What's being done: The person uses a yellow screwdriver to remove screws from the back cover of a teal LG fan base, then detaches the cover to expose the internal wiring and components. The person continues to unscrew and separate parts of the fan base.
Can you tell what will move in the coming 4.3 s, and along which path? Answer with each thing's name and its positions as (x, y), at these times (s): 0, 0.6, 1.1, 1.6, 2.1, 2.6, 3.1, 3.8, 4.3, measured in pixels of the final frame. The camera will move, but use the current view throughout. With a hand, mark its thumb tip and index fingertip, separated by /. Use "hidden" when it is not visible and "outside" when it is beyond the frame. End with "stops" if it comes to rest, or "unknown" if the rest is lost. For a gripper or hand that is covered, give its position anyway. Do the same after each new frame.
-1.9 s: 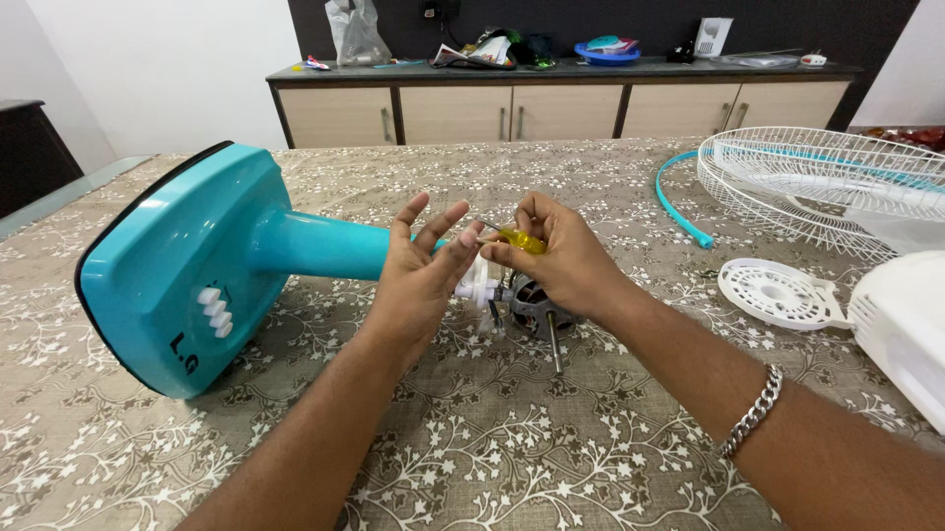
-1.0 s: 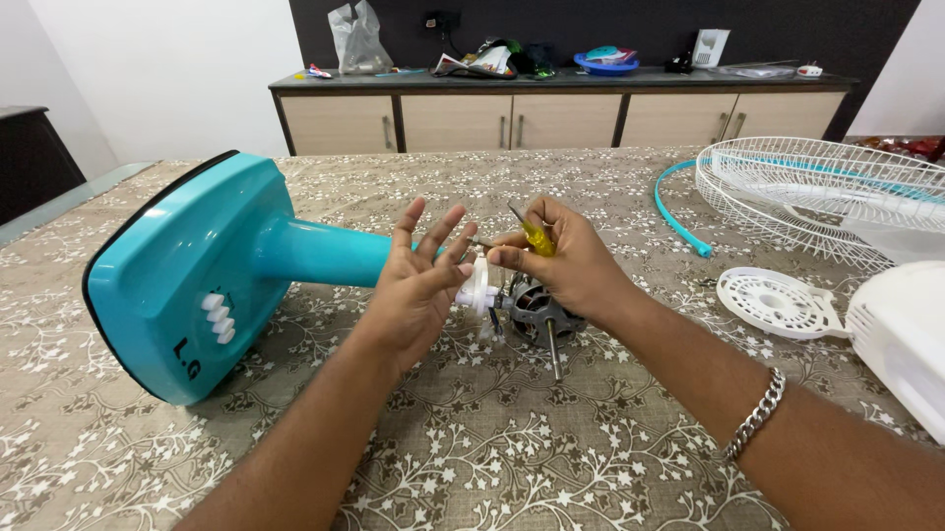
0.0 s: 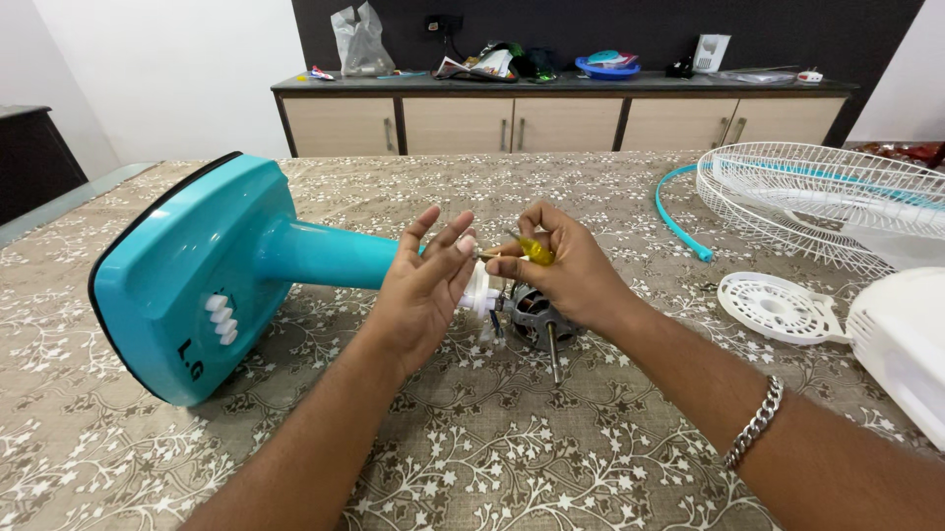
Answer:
teal fan base: (227, 271) (227, 271) (227, 271) (227, 271) (227, 271) (227, 271) (223, 269) (228, 258) (251, 230)
fan motor with white bracket: (537, 317) (537, 317) (537, 317) (537, 317) (537, 317) (537, 317) (552, 301) (560, 301) (565, 229)
yellow screwdriver: (532, 248) (550, 237) (525, 255) (540, 258) (658, 216) (688, 251) (582, 244) (587, 257) (598, 217)
small metal bolt: (484, 255) (495, 253) (499, 253) (588, 233) (641, 222) (692, 268) (704, 270) stops
left hand: (463, 248)/(436, 210) (471, 248)/(479, 243) (482, 255)/(481, 232) (498, 256)/(488, 225) (460, 259)/(443, 243) (442, 314)/(435, 350) (407, 250)/(420, 262) (419, 228)/(417, 232) (395, 140)/(411, 183)
right hand: (495, 264)/(526, 246) (509, 248)/(499, 244) (506, 263)/(501, 253) (512, 272)/(510, 287) (647, 231)/(656, 234) (704, 267)/(703, 253) (554, 263)/(562, 238) (553, 266)/(560, 237) (567, 228)/(607, 155)

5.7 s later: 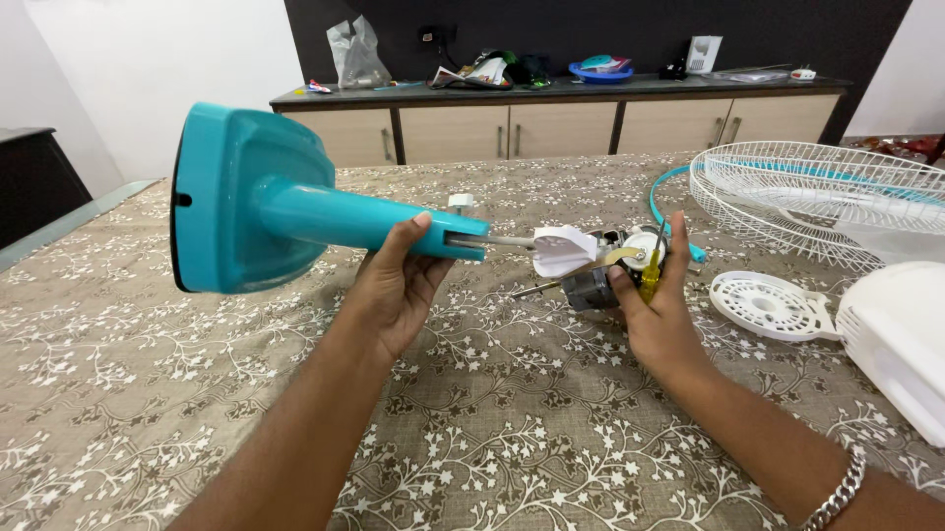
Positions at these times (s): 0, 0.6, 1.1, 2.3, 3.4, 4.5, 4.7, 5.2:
teal fan base: (273, 204) (296, 253) (293, 264) (308, 258) (306, 263) stops
yellow screwdriver: (653, 268) (665, 265) (684, 266) (704, 222) (516, 207) (557, 224) (551, 212) (548, 218)
white wing knob screw: (461, 202) (461, 202) (461, 202) (499, 226) (493, 229) (501, 240) stops
left hand: (421, 220)/(424, 224) (441, 239)/(439, 242) (514, 286)/(485, 319) (512, 252)/(488, 208) (526, 289)/(486, 239) (494, 321)/(464, 249) stops
right hand: (617, 269)/(681, 210) (626, 276)/(643, 237) (633, 283)/(647, 235) (664, 228)/(639, 206) (507, 242)/(520, 231) (539, 272)/(549, 249) (519, 252)/(521, 196) (533, 257)/(543, 234)

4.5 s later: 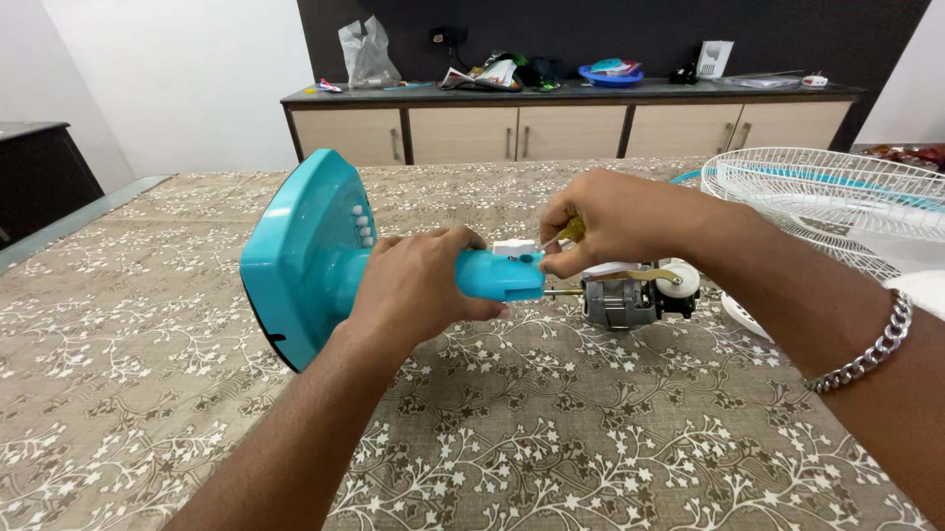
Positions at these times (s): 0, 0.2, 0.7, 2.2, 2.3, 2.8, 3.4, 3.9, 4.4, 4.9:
teal fan base: (320, 264) (321, 266) (319, 266) (318, 257) (317, 257) (315, 248) (330, 265) (338, 268) (338, 271) (321, 268)
yellow screwdriver: (567, 232) (562, 220) (559, 225) (554, 244) (558, 232) (543, 245) (549, 243) (535, 284) (543, 269) (588, 248)
white wing knob screw: (514, 246) (508, 246) (508, 248) (508, 245) (508, 244) (512, 271) (530, 291) (520, 315) (522, 324) (502, 281)
left hand: (502, 326)/(474, 253) (501, 326)/(476, 251) (502, 325)/(476, 252) (523, 260)/(524, 222) (524, 259)/(516, 227) (505, 290)/(509, 214) (533, 308)/(519, 238) (523, 349)/(520, 280) (524, 351)/(503, 315) (515, 294)/(497, 278)
right hand: (549, 279)/(558, 256) (529, 258)/(532, 203) (542, 264)/(553, 240) (535, 305)/(530, 259) (531, 282)/(518, 246) (531, 285)/(512, 260) (531, 262)/(512, 239) (538, 319)/(512, 286) (523, 307)/(528, 283) (544, 257)/(560, 239)

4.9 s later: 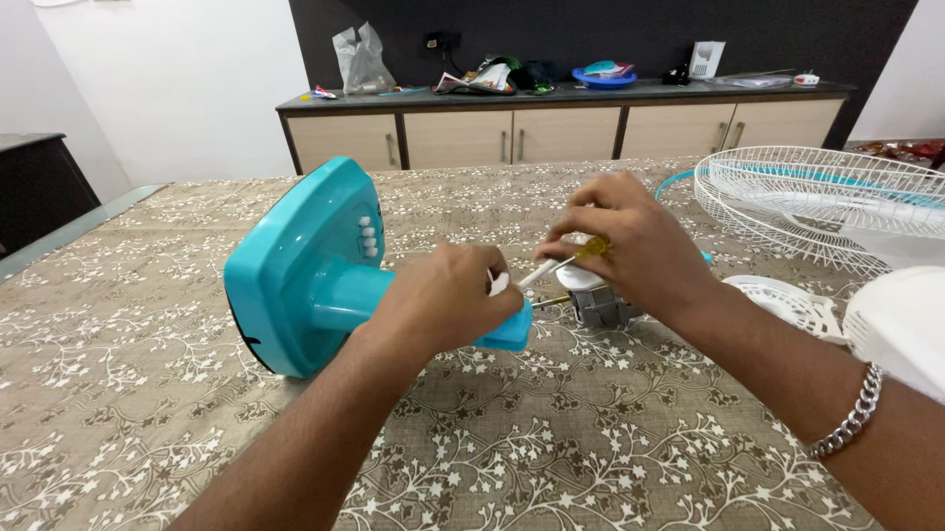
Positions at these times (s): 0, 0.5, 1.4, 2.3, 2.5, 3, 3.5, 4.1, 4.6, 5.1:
fan motor with white bracket: (600, 299) (600, 299) (600, 299) (600, 299) (600, 299) (600, 299) (600, 299) (600, 299) (600, 299) (652, 285)
yellow screwdriver: (583, 251) (537, 247) (507, 282) (521, 269) (517, 269) (495, 275) (552, 174) (744, 221) (740, 245) (664, 239)
white wing knob screw: (499, 285) (515, 294) hidden (511, 295) (502, 295) (500, 294) (543, 191) hidden hidden hidden
left hand: (512, 298)/(494, 282) (524, 330)/(494, 287) (499, 359)/(484, 268) (469, 345)/(471, 289) (470, 341)/(472, 288) (469, 348)/(471, 288) (469, 345)/(473, 289) (545, 416)/(544, 394) (536, 409)/(533, 390) (514, 372)/(495, 391)
right hand: (540, 261)/(556, 242) (510, 264)/(543, 258) (514, 318)/(491, 273) (499, 295)/(558, 303) (492, 296)/(539, 297) (503, 309)/(487, 280) (530, 212)/(536, 170) (712, 240)/(739, 224) (716, 266)/(741, 254) (643, 288)/(631, 238)

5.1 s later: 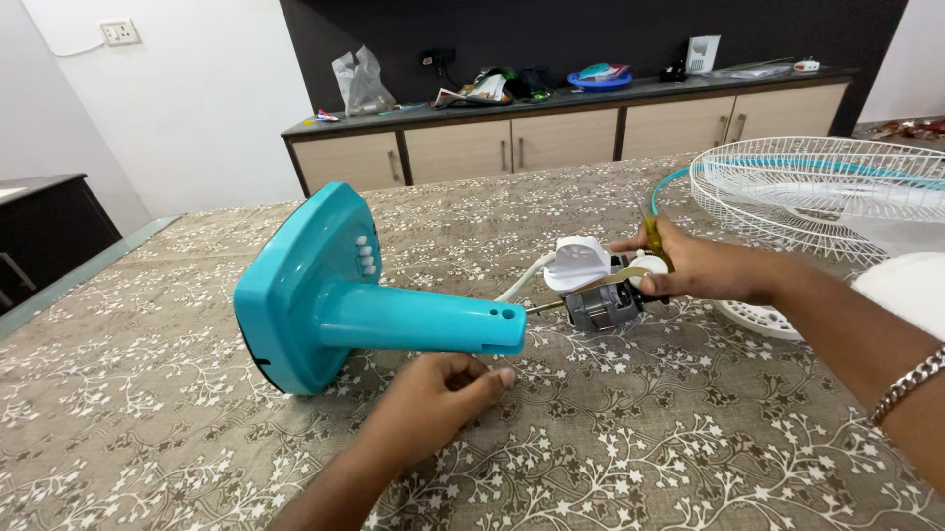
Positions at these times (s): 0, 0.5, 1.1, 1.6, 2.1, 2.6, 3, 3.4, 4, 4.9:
teal fan base: (329, 298) (325, 299) (320, 298) (317, 297) (324, 305) (344, 299) (355, 304) (355, 304) (365, 302) (336, 328)
fan motor with white bracket: (602, 294) (602, 299) (572, 311) (550, 300) (507, 259) (515, 251) (518, 259) (529, 254) (522, 250) (452, 239)
yellow screwdriver: (654, 240) (611, 233) (593, 218) (561, 215) (537, 236) (536, 248) (549, 262) (621, 218) (605, 225) (551, 203)
left hand: (507, 380)/(491, 401) (404, 296)/(411, 312) (400, 295)/(411, 308) (411, 292)/(417, 299) (427, 283)/(418, 291) (442, 285)/(441, 291) (520, 374)/(507, 395) (282, 126)/(296, 137) (335, 189)/(363, 205) (219, 199)/(278, 218)
right hand: (633, 290)/(623, 241) (613, 334)/(612, 246) (564, 299)/(586, 232) (564, 292)/(559, 230) (533, 275)/(532, 237) (539, 314)/(536, 253) (560, 346)/(548, 269) (577, 250)/(614, 228) (577, 259)/(592, 227) (523, 233)/(541, 209)

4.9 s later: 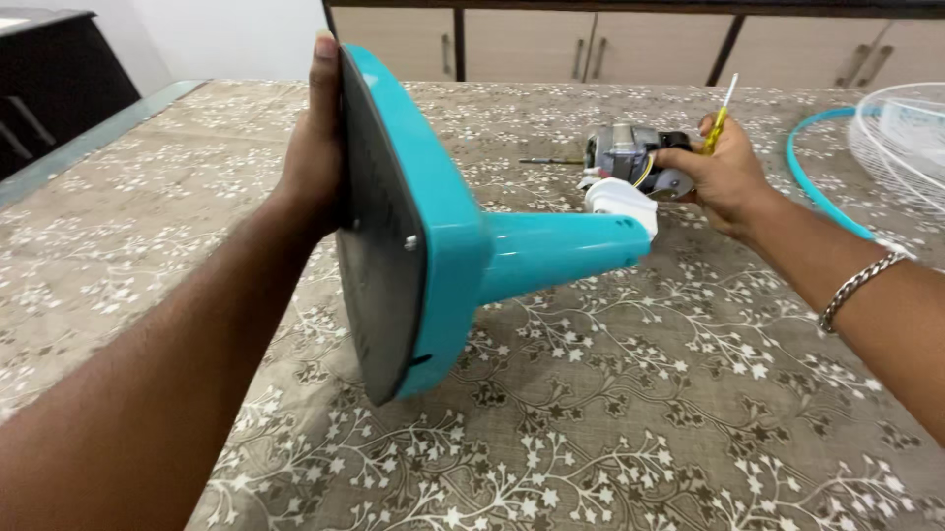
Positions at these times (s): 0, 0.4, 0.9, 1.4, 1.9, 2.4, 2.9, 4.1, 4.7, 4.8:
teal fan base: (428, 239) (510, 259) (590, 272) (739, 251) (708, 234) (680, 242) (671, 239) (682, 229) (653, 221) (639, 215)
fan motor with white bracket: (632, 159) (624, 143) (614, 128) (603, 121) (592, 114) (582, 107) (568, 109) (542, 163) (506, 166) (506, 166)
yellow screwdriver: (716, 127) (697, 105) (679, 114) outside outside (922, 227) (900, 221) (921, 198) (926, 96) (834, 93)
left hand: (317, 46)/(378, 89) (339, 95)/(397, 184) (400, 108)/(446, 188) (624, 92)/(606, 167) (595, 50)/(597, 104) (557, 160)/(581, 78) (576, 156)/(568, 95) (584, 175)/(525, 148) (564, 175)/(559, 165) (547, 181)/(538, 172)
right hand: (664, 161)/(698, 132) (655, 137)/(682, 107) (649, 148)/(656, 116) outside/(942, 67) (863, 223)/(882, 198) (844, 227)/(846, 213) (836, 218)/(835, 204) (890, 183)/(861, 197) (882, 132)/(926, 62) (800, 135)/(803, 70)

